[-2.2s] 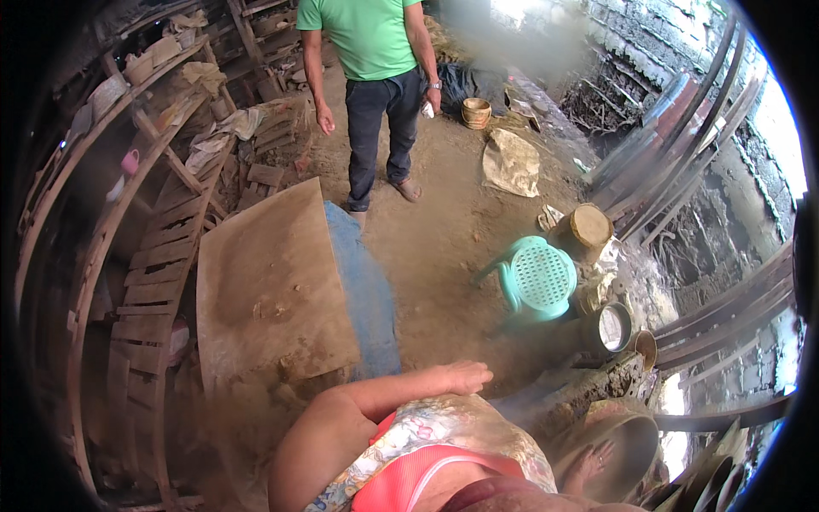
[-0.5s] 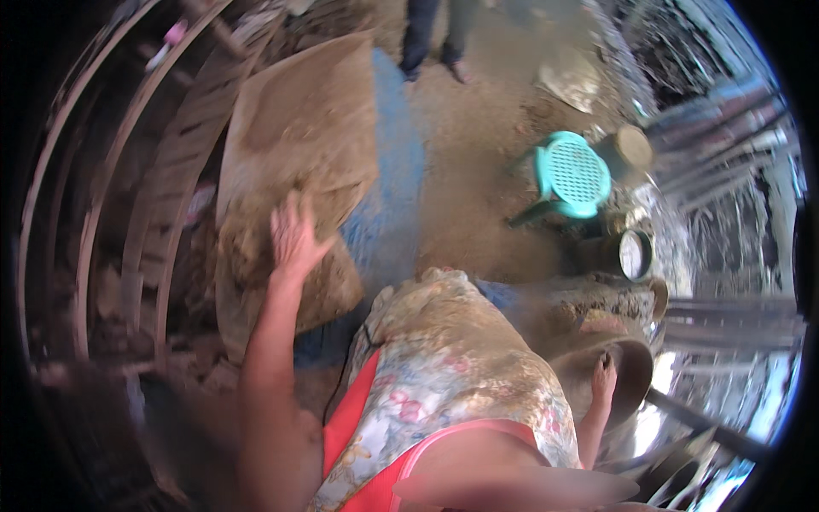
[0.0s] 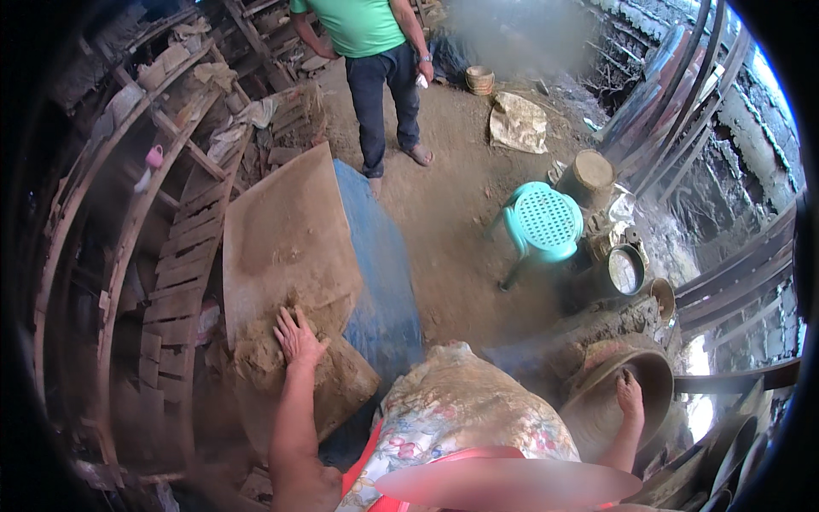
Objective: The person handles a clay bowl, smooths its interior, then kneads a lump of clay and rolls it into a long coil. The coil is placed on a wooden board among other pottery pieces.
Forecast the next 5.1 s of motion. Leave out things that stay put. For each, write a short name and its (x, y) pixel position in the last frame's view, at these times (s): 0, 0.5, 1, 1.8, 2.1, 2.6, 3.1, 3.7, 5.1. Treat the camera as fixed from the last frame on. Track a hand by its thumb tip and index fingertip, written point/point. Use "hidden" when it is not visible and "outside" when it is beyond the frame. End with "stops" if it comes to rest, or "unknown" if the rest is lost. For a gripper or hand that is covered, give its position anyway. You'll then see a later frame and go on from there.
lump of wet brown clay: (266, 356) (266, 356) (266, 356) (266, 356) (266, 356) (266, 356) (266, 356) (266, 356) (305, 378)
left hand: (325, 340)/(294, 308) (327, 339)/(295, 309) (324, 346)/(296, 325) (329, 344)/(287, 323) (315, 342)/(287, 322) (312, 333)/(299, 322) (336, 324)/(316, 318) (332, 326)/(323, 325) (332, 361)/(319, 389)
right hand: (619, 376)/(623, 369) (599, 283)/(606, 274) (463, 250)/(469, 242) (422, 221)/(419, 220) (433, 199)/(427, 199) (413, 216)/(400, 217) (324, 287)/(316, 282) (325, 299)/(322, 297) (313, 358)/(260, 351)

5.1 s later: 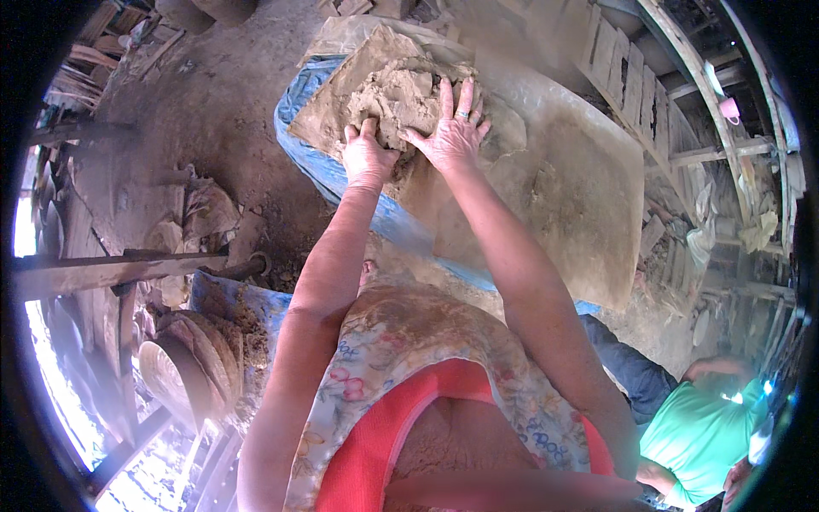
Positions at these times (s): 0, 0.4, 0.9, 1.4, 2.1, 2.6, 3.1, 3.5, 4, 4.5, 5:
lump of wet brown clay: (381, 115) (383, 165) outside (394, 66) (423, 92) outside (393, 56) (452, 82) (443, 95) outside (432, 76)
left hand: (394, 153)/(371, 120) (408, 184)/(403, 159) (180, 9)/(168, 6) (392, 109)/(381, 70) (432, 121)/(440, 89) outside (396, 94)/(381, 58) (464, 97)/(454, 61) (453, 123)/(448, 97) outside (431, 91)/(420, 55)

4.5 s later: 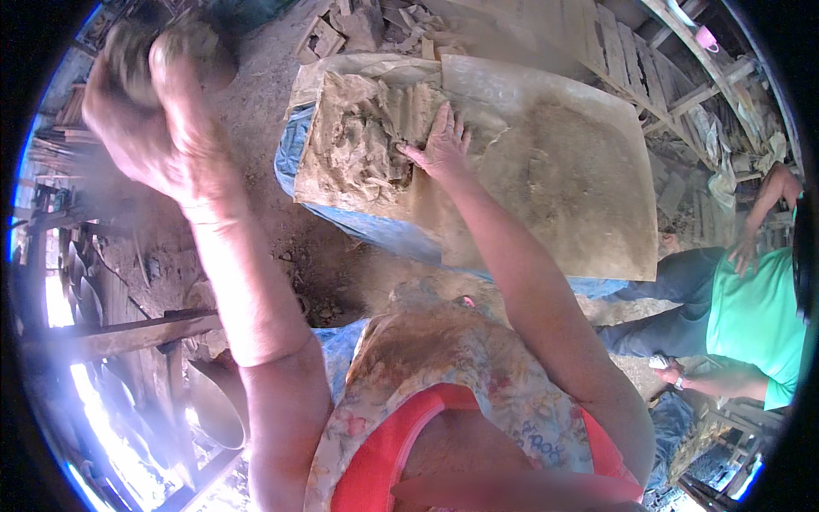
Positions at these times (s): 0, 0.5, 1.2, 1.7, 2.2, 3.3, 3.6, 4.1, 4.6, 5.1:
lump of wet brown clay: (160, 58) (391, 104) (432, 125) (178, 66) (362, 120) (354, 151) (359, 180) (353, 161) (347, 140) (366, 141)
left hand: (225, 76)/(195, 70) (404, 113)/(385, 83) (443, 139)/(440, 122) (182, 43)/(161, 37) (361, 124)/(350, 115) (367, 167)/(347, 157) (373, 186)/(364, 174) (224, 50)/(222, 44) (313, 103)/(307, 97) (378, 128)/(358, 105)
right hand: (399, 151)/(447, 104) (409, 159)/(458, 106) (408, 165)/(456, 115) (410, 161)/(456, 113) (414, 165)/(457, 117) (370, 161)/(371, 106) (371, 163)/(372, 107) (407, 142)/(409, 98) (392, 131)/(369, 102) (417, 147)/(398, 105)

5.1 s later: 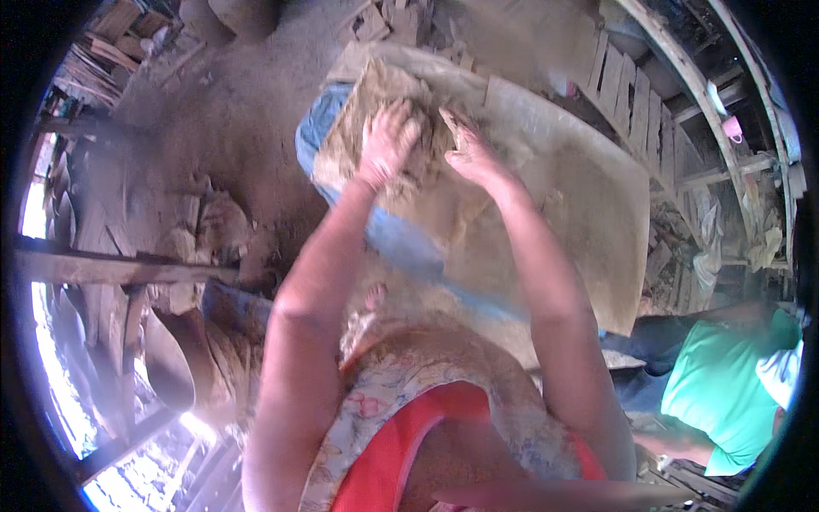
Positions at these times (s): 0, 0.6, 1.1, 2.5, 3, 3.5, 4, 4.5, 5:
lump of wet brown clay: (403, 134) (411, 137) (403, 138) (462, 124) (459, 124) (456, 159) (453, 150) (449, 150) (444, 142)
left hand: (423, 126)/(407, 97) (395, 163)/(380, 115) (403, 175)/(400, 159) (419, 168)/(415, 137) (381, 185)/(370, 166) (483, 174)/(465, 144) (396, 163)/(385, 104) (393, 163)/(391, 143) (401, 192)/(387, 182)
right hand: (450, 155)/(444, 110) (413, 179)/(436, 113) (419, 167)/(434, 110) (489, 105)/(451, 99) (491, 105)/(453, 98) (487, 126)/(439, 123) stops

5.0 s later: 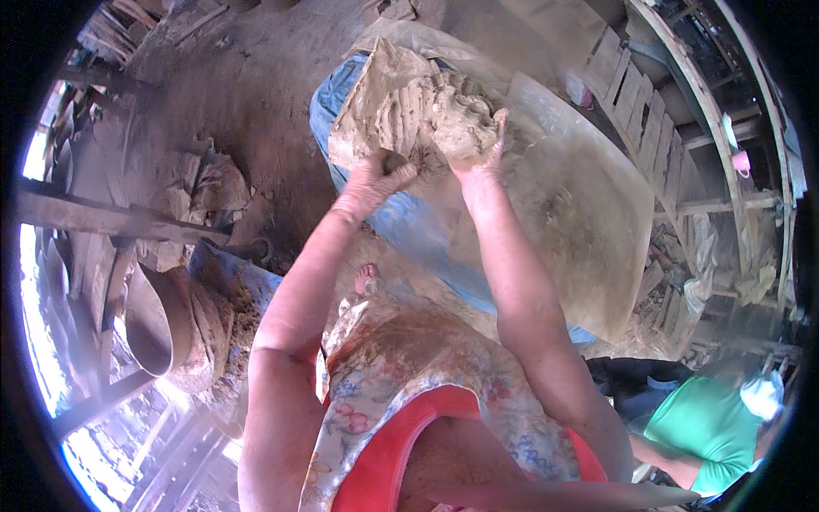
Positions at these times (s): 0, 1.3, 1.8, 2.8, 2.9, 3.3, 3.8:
lump of wet brown clay: (463, 124) (487, 163) (477, 149) (493, 157) (490, 154) (484, 138) (484, 136)
left hand: (416, 165)/(401, 156) (438, 146)/(446, 95) (450, 145)/(451, 94) (435, 164)/(438, 95) (438, 164)/(442, 96) (430, 159)/(436, 122) (403, 147)/(389, 135)
right hand: (504, 112)/(461, 89) (525, 146)/(491, 123) (510, 134)/(483, 112) (520, 139)/(488, 116) (521, 137)/(484, 113) (512, 123)/(479, 99) (516, 120)/(481, 98)

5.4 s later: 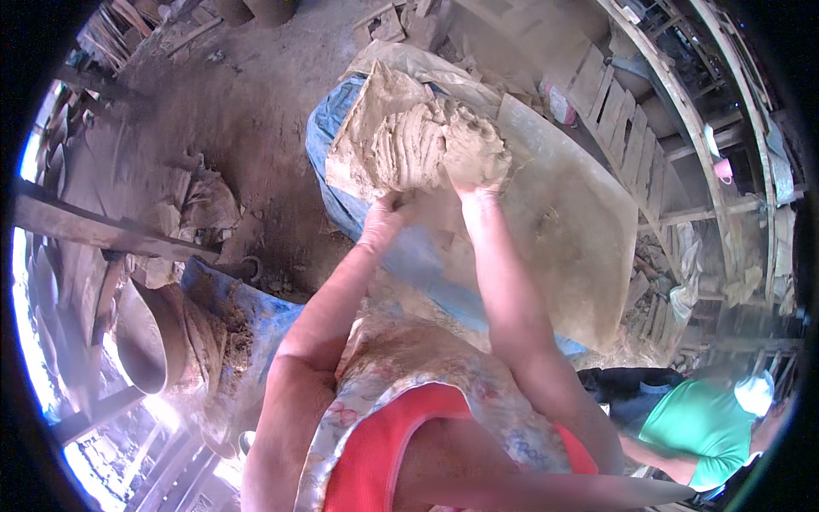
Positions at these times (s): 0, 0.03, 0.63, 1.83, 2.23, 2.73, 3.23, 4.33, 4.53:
lump of wet brown clay: (475, 154) (474, 154) (457, 205) (474, 240) (448, 202) (444, 234) (466, 209) (467, 232) (466, 225)
left hand: (415, 202)/(413, 193) (407, 192)/(406, 185) (352, 107)/(387, 116) (406, 165)/(406, 157) (447, 238)/(426, 179) (452, 261)/(449, 217) (478, 138)/(459, 123) (445, 143)/(420, 121) (489, 146)/(471, 113)
right hand: (496, 139)/(477, 120) (500, 140)/(478, 120) (494, 175)/(454, 162) (511, 203)/(461, 195) (495, 183)/(455, 168) (467, 212)/(460, 197) (493, 182)/(472, 162) (477, 220)/(484, 187) (489, 214)/(484, 175)

